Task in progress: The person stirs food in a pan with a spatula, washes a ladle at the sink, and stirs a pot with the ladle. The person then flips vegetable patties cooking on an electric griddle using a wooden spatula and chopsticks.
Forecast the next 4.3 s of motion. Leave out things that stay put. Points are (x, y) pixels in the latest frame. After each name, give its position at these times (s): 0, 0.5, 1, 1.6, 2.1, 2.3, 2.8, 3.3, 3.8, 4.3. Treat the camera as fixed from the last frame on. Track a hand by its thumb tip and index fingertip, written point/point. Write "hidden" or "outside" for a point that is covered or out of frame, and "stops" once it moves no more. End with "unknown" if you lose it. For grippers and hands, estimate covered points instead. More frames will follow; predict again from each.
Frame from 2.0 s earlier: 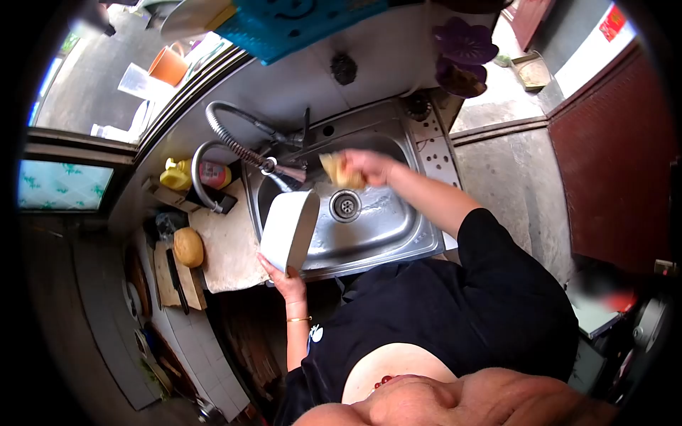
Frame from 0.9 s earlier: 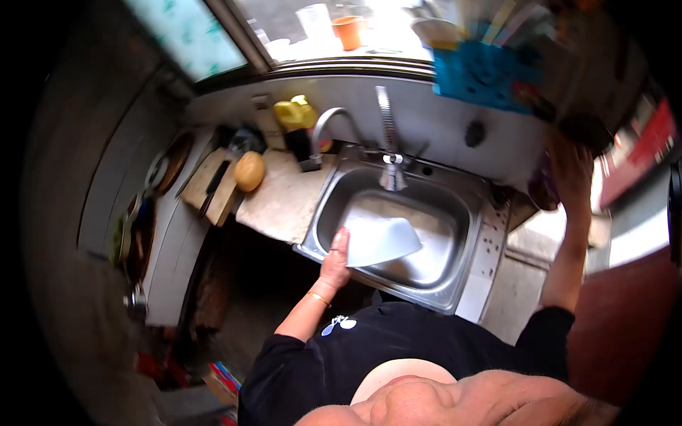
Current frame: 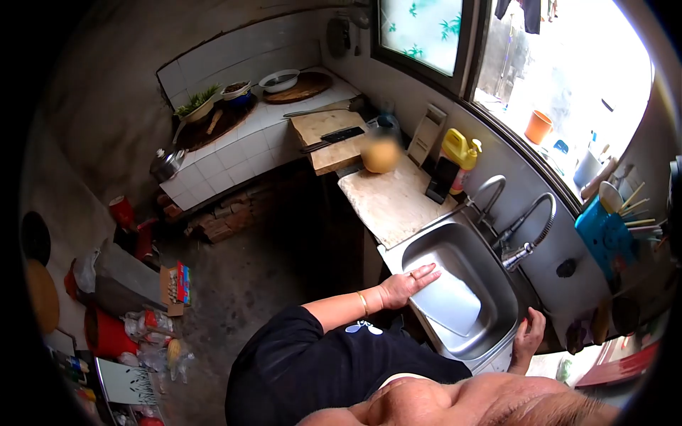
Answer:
white square plastic basin: (445, 300) (268, 226) (180, 255) (165, 198) (193, 144) (207, 129) (224, 120) stops
left hand: (414, 291)/(438, 273) (236, 234)/(230, 214) (172, 276)/(159, 262) (160, 217)/(149, 206) (183, 155)/(183, 154) (195, 137)/(198, 137) (209, 122)/(213, 125) stops
right hand: (526, 323)/(531, 310) (414, 261)/(414, 241) (305, 188)/(299, 175) (260, 134)/(257, 129) (238, 115)/(238, 112) (240, 102)/(242, 101) (248, 84)/(248, 86) (248, 85)/(248, 86) (251, 88)/(251, 89) (249, 82)/(249, 83)

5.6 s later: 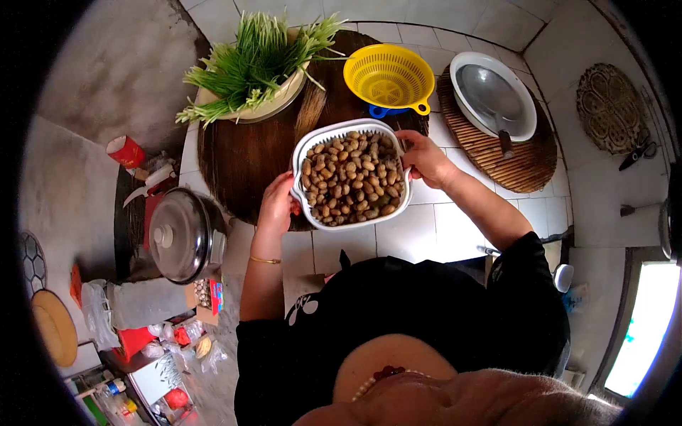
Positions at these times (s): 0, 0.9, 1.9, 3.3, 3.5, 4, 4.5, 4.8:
white square plastic basin: (351, 179) (354, 176) (354, 176) (354, 176) (354, 176) (355, 181) (350, 170) (357, 167)
white strainer basket of peanuts: (351, 175) (354, 172) (354, 172) (354, 172) (354, 172) (357, 178) (352, 167) (360, 162)
yellow colander: (388, 78) (390, 76) (524, 334) outside outside hidden hidden hidden
blue plastic bowl: (383, 112) (382, 111) (464, 362) outside outside outside outside outside
left hand: (291, 175)/(300, 172) (287, 199)/(289, 186) (293, 307)/(300, 294) (427, 396)/(432, 383) (409, 371)/(413, 356) (335, 222)/(335, 213) (325, 206)/(328, 198) (336, 202)/(337, 194)
right hand: (402, 162)/(392, 138) (419, 115)/(409, 101) (488, 365)/(494, 366) outside outside outside outside outside

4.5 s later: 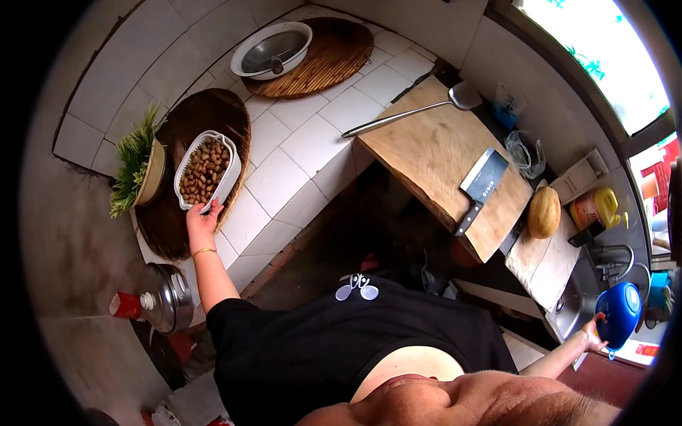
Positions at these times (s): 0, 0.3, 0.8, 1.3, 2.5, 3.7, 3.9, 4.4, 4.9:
white square plastic basin: (215, 176) (216, 170) (280, 134) (311, 123) stops
white strainer basket of peanuts: (206, 170) (205, 164) (272, 128) (309, 116) stops
yellow colander: hidden hidden hidden hidden hidden (580, 357) (575, 362) (566, 367) (562, 326)
blue plastic bowl: (618, 314) (621, 312) (621, 315) (617, 326) (612, 333) (600, 332) (596, 338) (590, 342) (550, 318)
single peanut: hidden hidden hidden hidden (310, 106) (576, 424) hidden hidden hidden
left hand: (202, 203)/(207, 200) (204, 195)/(210, 193) (259, 166)/(265, 165) (286, 146)/(295, 153) (310, 108)/(307, 99) outside/(572, 423) outside outside (397, 374)/(405, 368)
right hand: (610, 342)/(616, 328) (612, 339)/(618, 325) (611, 342)/(618, 328) (608, 354)/(615, 339) (601, 358)/(606, 347) (592, 357)/(592, 348) (587, 362)/(587, 354) (581, 366)/(582, 356) (549, 347)/(549, 340)

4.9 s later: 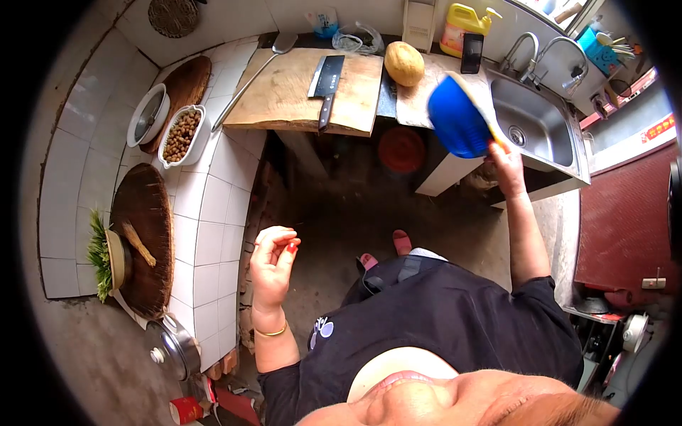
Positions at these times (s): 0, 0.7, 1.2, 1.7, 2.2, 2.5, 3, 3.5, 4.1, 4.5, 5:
yellow colander: (483, 115) (412, 162) (443, 194) (500, 252) (579, 228) (607, 216) (618, 190) (613, 149) (608, 119) (605, 108) (605, 106)
blue plastic bowl: (459, 118) (430, 218) (461, 251) (515, 293) (587, 205) hidden hidden hidden hidden hidden hidden
single peanut: hidden hidden hidden hidden hidden hidden hidden (658, 171) (647, 136) hidden hidden
left hand: (292, 245)/(294, 234) (413, 200)/(424, 195) (453, 232)/(454, 222) (508, 279)/(503, 267) (577, 259)/(575, 250) (602, 242)/(601, 239) (617, 209)/(615, 208) (614, 160)/(612, 161) (612, 129)/(611, 130) (611, 119)/(609, 119) (610, 116)/(608, 116)
right hand: (490, 144)/(486, 140) (450, 194)/(456, 188) (495, 193)/(490, 167) (525, 262)/(521, 246) (588, 240)/(584, 230) (638, 244)/(633, 237) (664, 238)/(659, 238) (658, 170)/(655, 167) (647, 135)/(645, 135) (602, 143)/(601, 142) (609, 127)/(606, 128)

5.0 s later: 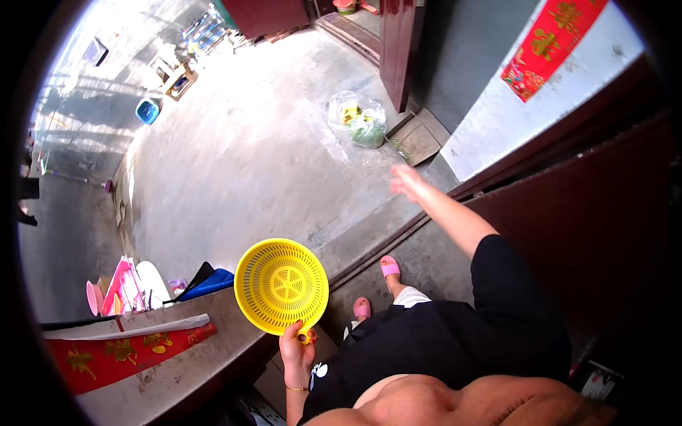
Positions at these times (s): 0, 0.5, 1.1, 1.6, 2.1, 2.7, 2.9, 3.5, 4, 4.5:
yellow colander: (281, 286) (351, 294) (480, 379) outside outside outside outside outside stops
left hand: (297, 323)/(298, 316) (337, 324)/(341, 320) (447, 392)/(450, 390) outside outside outside outside outside outside outside
right hand: (395, 171)/(395, 171) (468, 403)/(466, 402) outside outside outside outside outside outside outside outside

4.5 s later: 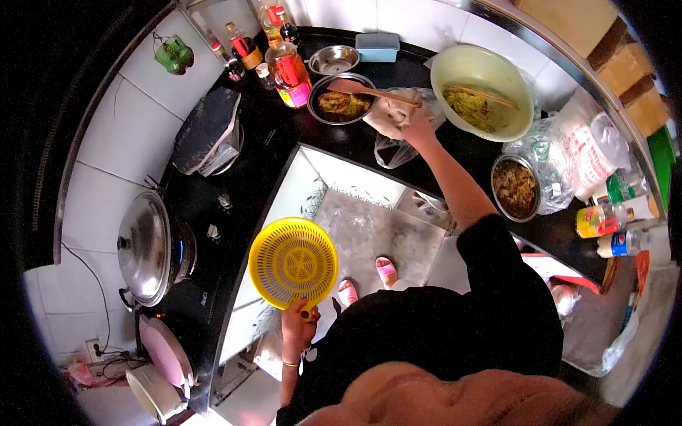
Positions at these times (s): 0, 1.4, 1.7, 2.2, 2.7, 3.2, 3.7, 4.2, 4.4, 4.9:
yellow colander: (293, 263) (267, 298) (268, 302) (282, 298) (299, 295) (330, 258) (328, 252) (385, 318) (419, 376) outside
beige dishcloth: (391, 114) (272, 255) (277, 293) (287, 290) (292, 293) (329, 268) (452, 151) (461, 164) stops
left hand: (303, 301)/(304, 298) (280, 336)/(276, 326) (275, 338)/(276, 333) (278, 333)/(278, 326) (291, 335)/(292, 333) (318, 307)/(317, 298) (328, 297)/(330, 291) (368, 355)/(370, 344) (389, 391)/(391, 381) outside
right hand: (399, 126)/(405, 113) (280, 286)/(271, 277) (267, 316)/(262, 307) (288, 331)/(279, 316) (286, 322)/(272, 310) (339, 305)/(326, 290) (461, 181)/(452, 162) (448, 349)/(461, 315) (439, 400)/(465, 371) outside

